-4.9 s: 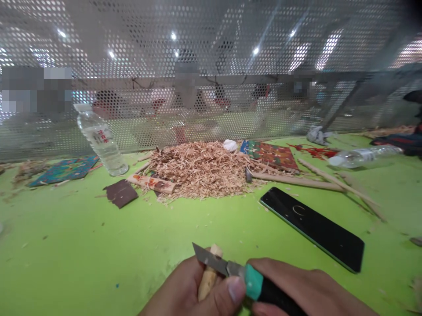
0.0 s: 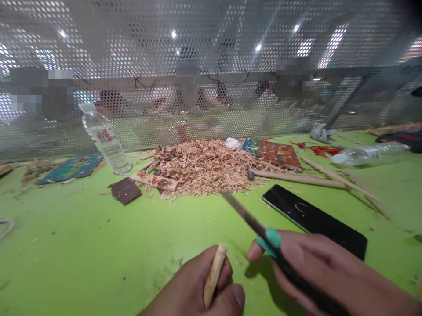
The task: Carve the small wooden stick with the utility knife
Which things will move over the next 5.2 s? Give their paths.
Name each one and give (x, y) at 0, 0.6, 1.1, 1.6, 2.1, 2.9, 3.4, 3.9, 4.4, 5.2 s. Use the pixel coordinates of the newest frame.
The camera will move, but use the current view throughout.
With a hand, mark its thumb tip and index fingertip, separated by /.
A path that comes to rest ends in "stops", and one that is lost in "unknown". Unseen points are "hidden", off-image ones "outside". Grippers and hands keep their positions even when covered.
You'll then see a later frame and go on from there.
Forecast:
small wooden stick: (214, 276) (227, 274) (210, 265) (209, 264) (208, 264) (208, 266) (208, 267) (213, 271) stops
black and teal utility knife: hidden (275, 239) (267, 267) (266, 265) (265, 273) (262, 274) (263, 275) (263, 275) (262, 284) (262, 279)
left hand: (255, 286)/(228, 294) (255, 283)/(248, 302) (250, 283)/(223, 292) (250, 278)/(213, 289) (243, 277)/(220, 300) (248, 281)/(234, 297) (253, 278)/(219, 300) (253, 274)/(231, 298) (264, 282)/outside (269, 298)/(220, 302)

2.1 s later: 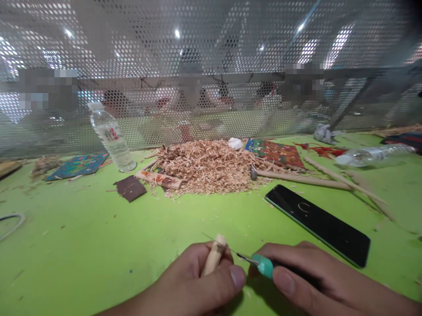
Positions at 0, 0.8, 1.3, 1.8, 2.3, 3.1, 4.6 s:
small wooden stick: (214, 258) (213, 260) (214, 261) (217, 266) (217, 267) (217, 268) (220, 274)
black and teal utility knife: (269, 269) (266, 269) (267, 270) (267, 271) (266, 278) (266, 273) (266, 278)
left hand: (248, 270)/(224, 293) (254, 274)/(238, 291) (258, 271)/(223, 293) (257, 269)/(235, 292) (269, 275)/outside (274, 290)/(224, 295) (291, 313)/(285, 301)
right hand: (258, 271)/(258, 300) (260, 284)/(259, 303) unknown

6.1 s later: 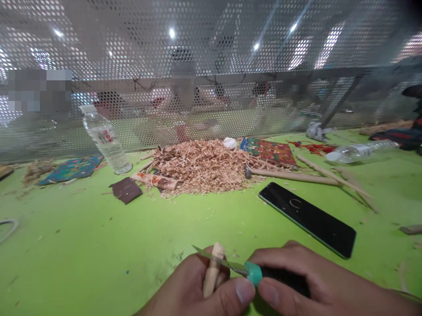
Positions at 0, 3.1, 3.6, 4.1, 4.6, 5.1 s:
black and teal utility knife: (258, 275) (264, 272) (261, 279) (260, 275) (268, 255) (264, 261)
left hand: (266, 284)/(236, 297) (261, 284)/(237, 301) (265, 274)/(251, 297) (253, 266)/(252, 277) (264, 289)/(229, 287) unknown
right hand: (243, 283)/(257, 307) (252, 271)/(274, 306) (246, 296)/(258, 314) (238, 293)/(250, 289) (260, 242)/(261, 284) (255, 245)/(252, 282)

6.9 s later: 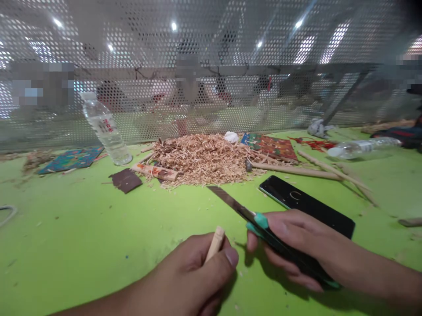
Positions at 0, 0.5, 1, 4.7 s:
left hand: (246, 241)/(236, 273) (247, 247)/(226, 275) (245, 239)/(229, 266) (266, 257)/(240, 279)
right hand: (257, 216)/(247, 255) (256, 212)/(255, 249) (251, 222)/(254, 259) unknown

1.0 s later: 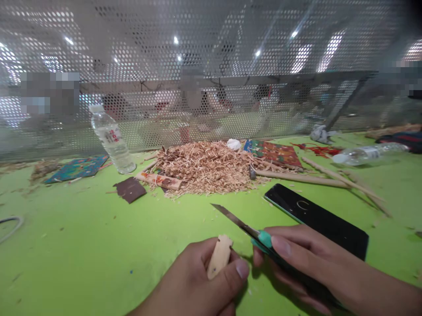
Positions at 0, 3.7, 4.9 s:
left hand: (255, 254)/(238, 282) (280, 277)/(251, 299) (273, 281)/(225, 291)

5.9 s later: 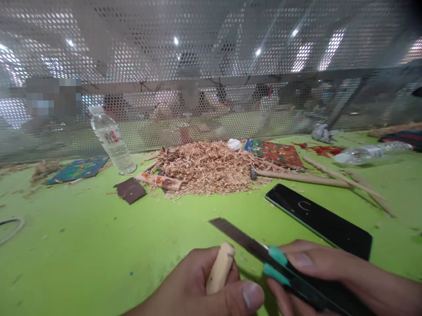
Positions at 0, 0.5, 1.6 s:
small wooden stick: (221, 263) (222, 259) (220, 279)
black and teal utility knife: (284, 270) (279, 249) (275, 253)
right hand: (273, 251)/(282, 306) (271, 237)/(270, 277) (256, 231)/(260, 267)

